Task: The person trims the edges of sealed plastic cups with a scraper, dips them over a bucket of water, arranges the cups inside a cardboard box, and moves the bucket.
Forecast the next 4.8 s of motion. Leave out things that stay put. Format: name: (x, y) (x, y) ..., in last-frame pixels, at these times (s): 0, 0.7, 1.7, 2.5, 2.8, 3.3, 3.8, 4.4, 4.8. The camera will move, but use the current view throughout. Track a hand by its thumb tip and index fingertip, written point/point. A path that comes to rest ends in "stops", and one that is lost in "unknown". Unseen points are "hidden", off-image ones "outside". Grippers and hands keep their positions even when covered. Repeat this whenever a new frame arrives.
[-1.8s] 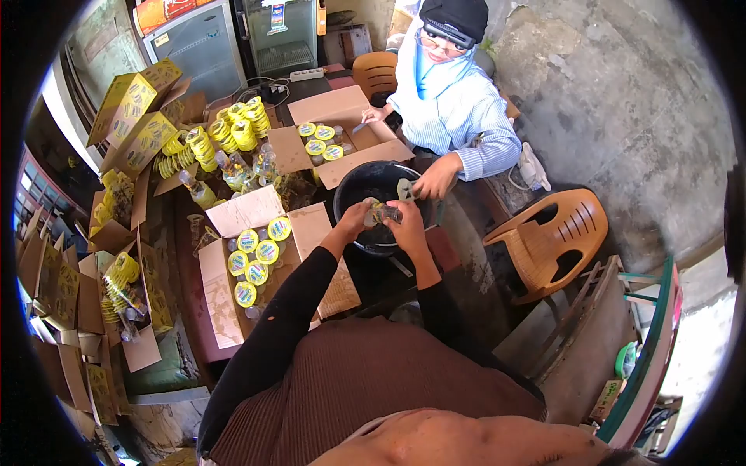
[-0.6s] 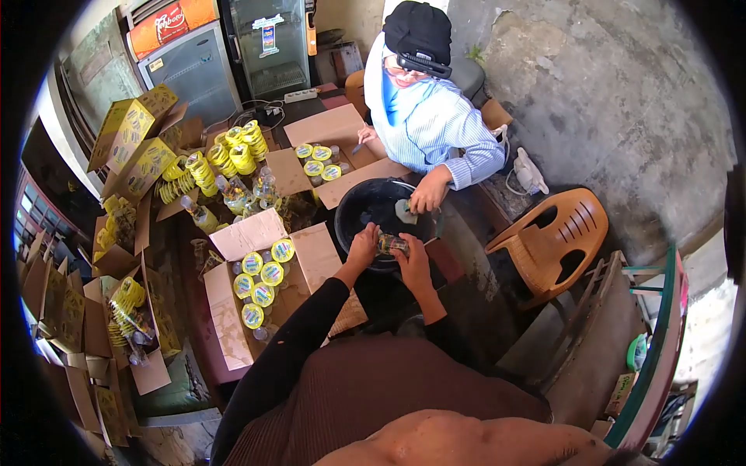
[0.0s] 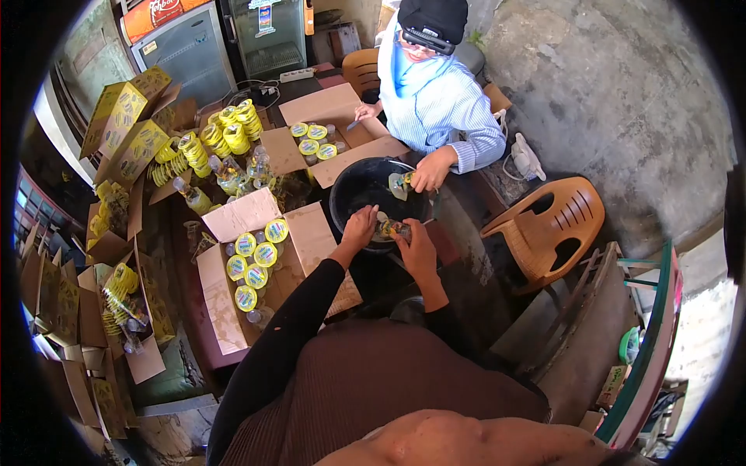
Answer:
clear plastic cup with yellow lid: (392, 230) (395, 233) (396, 231) (395, 228) (397, 227) (385, 229) (372, 225) (342, 221) (224, 206)
left hand: (377, 211)/(376, 209) (380, 212)/(376, 214) (383, 213)/(375, 222) (381, 212)/(375, 216) (380, 212)/(374, 218) (345, 234)/(344, 225) (243, 306)/(232, 295) (257, 308)/(230, 294) (260, 313)/(231, 294)
right hand: (397, 232)/(408, 220) (396, 241)/(408, 228) (398, 235)/(408, 223) (399, 236)/(408, 226) (403, 235)/(415, 222) (393, 243)/(400, 227) (381, 238)/(392, 222) (350, 236)/(365, 218) (234, 212)/(239, 183)

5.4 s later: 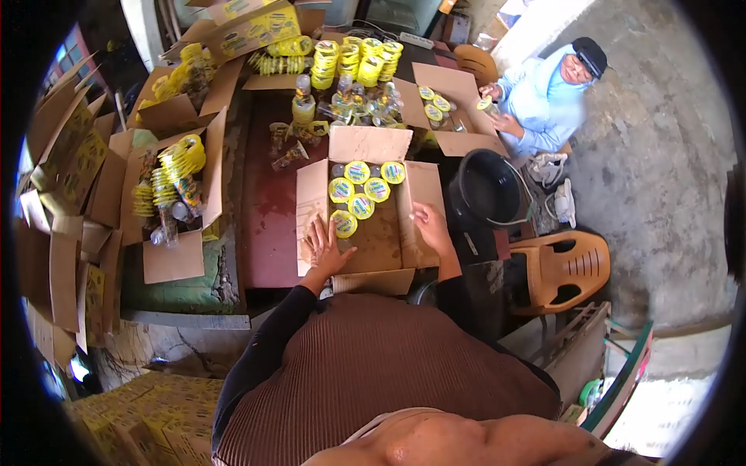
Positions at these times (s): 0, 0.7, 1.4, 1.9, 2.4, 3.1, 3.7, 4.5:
clear plastic cup with yellow lid: (343, 224) (343, 224) (366, 231) (412, 220) (467, 183) (492, 198) stops
flat metal scraper blade: (471, 243) (471, 243) (471, 243) (478, 244) (486, 245) (518, 208) (511, 201) (521, 203)
left hand: (354, 248)/(331, 215) (356, 237)/(333, 208) (371, 241)/(361, 212) (425, 230)/(405, 205) (477, 194)/(465, 168) (497, 207)/(492, 184) (490, 203)/(490, 181) (493, 207)/(494, 186)
right hand: (410, 213)/(414, 200) (470, 259)/(472, 258) (476, 249)/(480, 246) (475, 246)/(476, 246) (494, 252)/(495, 250) (515, 216)/(518, 207) (510, 212)/(508, 203) (519, 208)/(516, 201)

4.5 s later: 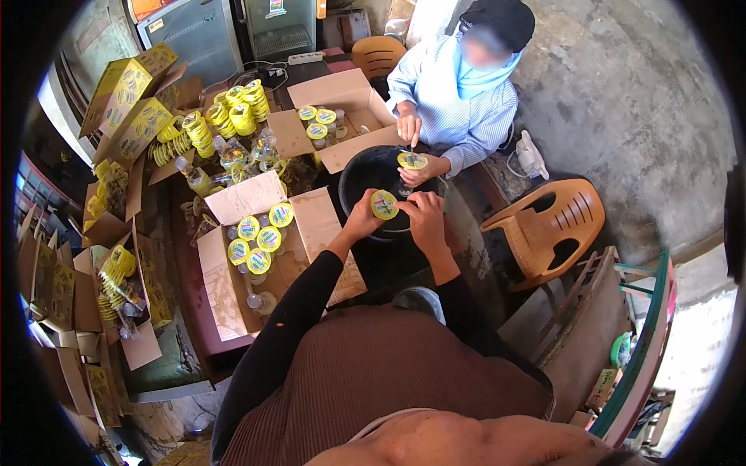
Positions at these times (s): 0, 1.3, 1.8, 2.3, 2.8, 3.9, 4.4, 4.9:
clear plastic cup with yellow lid: (384, 205) (386, 206) (386, 205) (376, 195) (386, 189) (377, 189) (392, 202) (400, 198)
flat metal scraper blade: (393, 205) (458, 209) (414, 253) stops
left hand: (388, 214)/(380, 189) (389, 214)/(382, 191) (394, 213)/(382, 191) (391, 199)/(374, 179) (394, 197)/(384, 173) (383, 176)/(367, 174) (378, 191)/(377, 203) (376, 194)/(371, 189)
right hand: (407, 207)/(399, 201) (467, 219)/(466, 212) (419, 255)/(421, 250) (444, 233)/(451, 227) (399, 184)/(391, 181) (378, 199)/(378, 189) (401, 200)/(412, 189) (412, 194)/(422, 192)

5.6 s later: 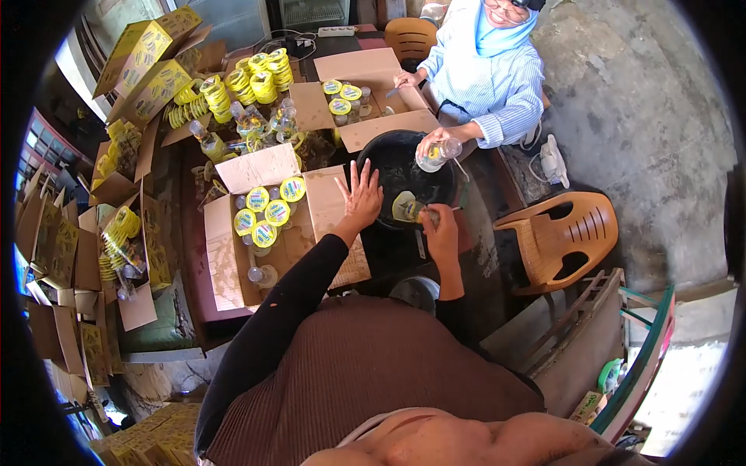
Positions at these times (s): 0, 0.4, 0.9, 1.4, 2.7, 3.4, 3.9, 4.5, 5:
clear plastic cup with yellow lid: (413, 210) (410, 209) (374, 189) (359, 188) hidden hidden hidden hidden hidden
black bucket with green handle grip: (406, 179) (406, 179) (406, 179) (406, 179) (406, 179) (407, 177) (401, 182) (403, 211) (429, 304)
left hand: (380, 185)/(376, 167) (384, 188)/(376, 169) (356, 192)/(355, 185) (360, 181)/(354, 172) (236, 177)/(228, 167) (362, 170)/(352, 155) (367, 174)/(361, 153) (368, 216)/(358, 190) (389, 289)/(390, 268)
right hand: (428, 208)/(436, 203) (427, 213)/(435, 207) (381, 211)/(383, 197) (374, 199)/(380, 185) (453, 199)/(460, 198) (466, 176)/(456, 177) (450, 156)/(438, 168) (401, 185)/(417, 195) (431, 302)/(445, 317)

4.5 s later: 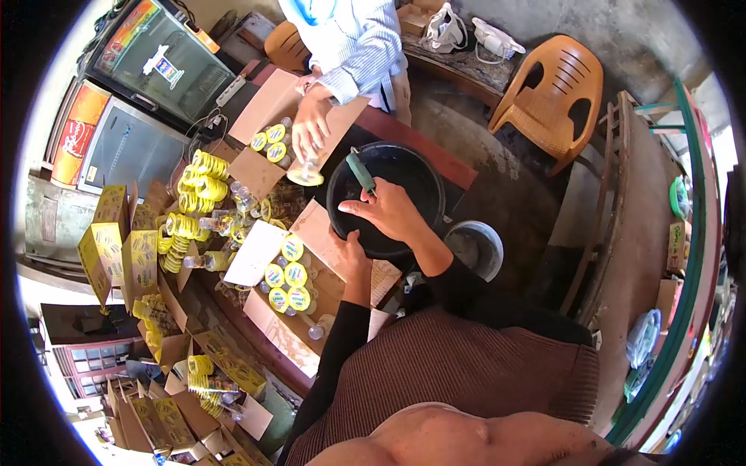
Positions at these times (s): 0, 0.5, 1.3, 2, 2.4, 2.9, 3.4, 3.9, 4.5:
black bucket with green handle grip: (385, 199) (460, 272) (458, 332) (461, 334) (479, 337) (486, 342) (478, 340) stops
left hand: (358, 229)/(335, 213) (417, 278)/(407, 258) (434, 356)/(427, 352) (434, 355)/(429, 353) (448, 352)/(443, 349) (455, 354)/(451, 356) (448, 356)/(445, 358) stops
right hand: (343, 203)/(370, 194) (436, 290)/(464, 288) (453, 348)/(463, 351) (460, 352)/(468, 356) (481, 350)/(485, 357) (491, 354)/(493, 361) (481, 356)/(485, 361) stops

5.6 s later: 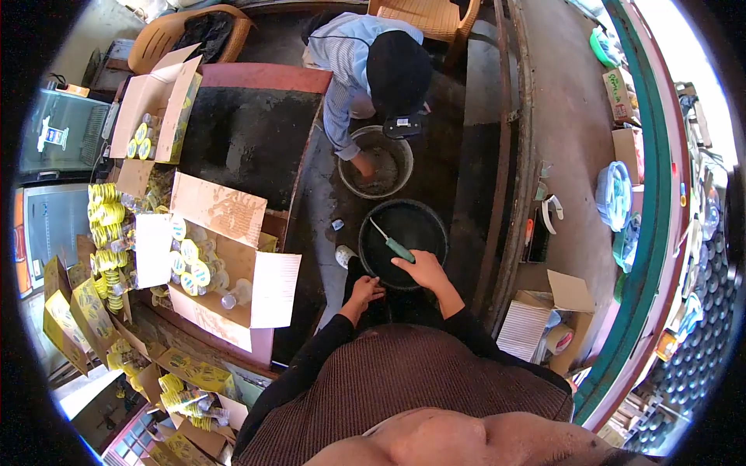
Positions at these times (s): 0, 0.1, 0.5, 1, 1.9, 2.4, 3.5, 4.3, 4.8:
black bucket with green handle grip: (403, 243) (403, 244) (404, 244) (404, 244) (403, 243) (402, 241) (386, 237) (371, 204) (373, 196)
left hand: (377, 274)/(377, 277) (378, 273)/(377, 276) (379, 274)/(378, 277) (379, 274)/(378, 277) (379, 273)/(378, 277) (379, 273)/(378, 276) (375, 271)/(372, 274) (364, 229)/(361, 231) (369, 211)/(366, 215)
right hand: (394, 257)/(409, 261) (394, 257)/(409, 260) (395, 258)/(409, 261) (395, 257)/(409, 260) (394, 255)/(409, 259) (393, 254)/(408, 258) (373, 253)/(388, 253) (361, 206)/(371, 204) (372, 189)/(377, 177)

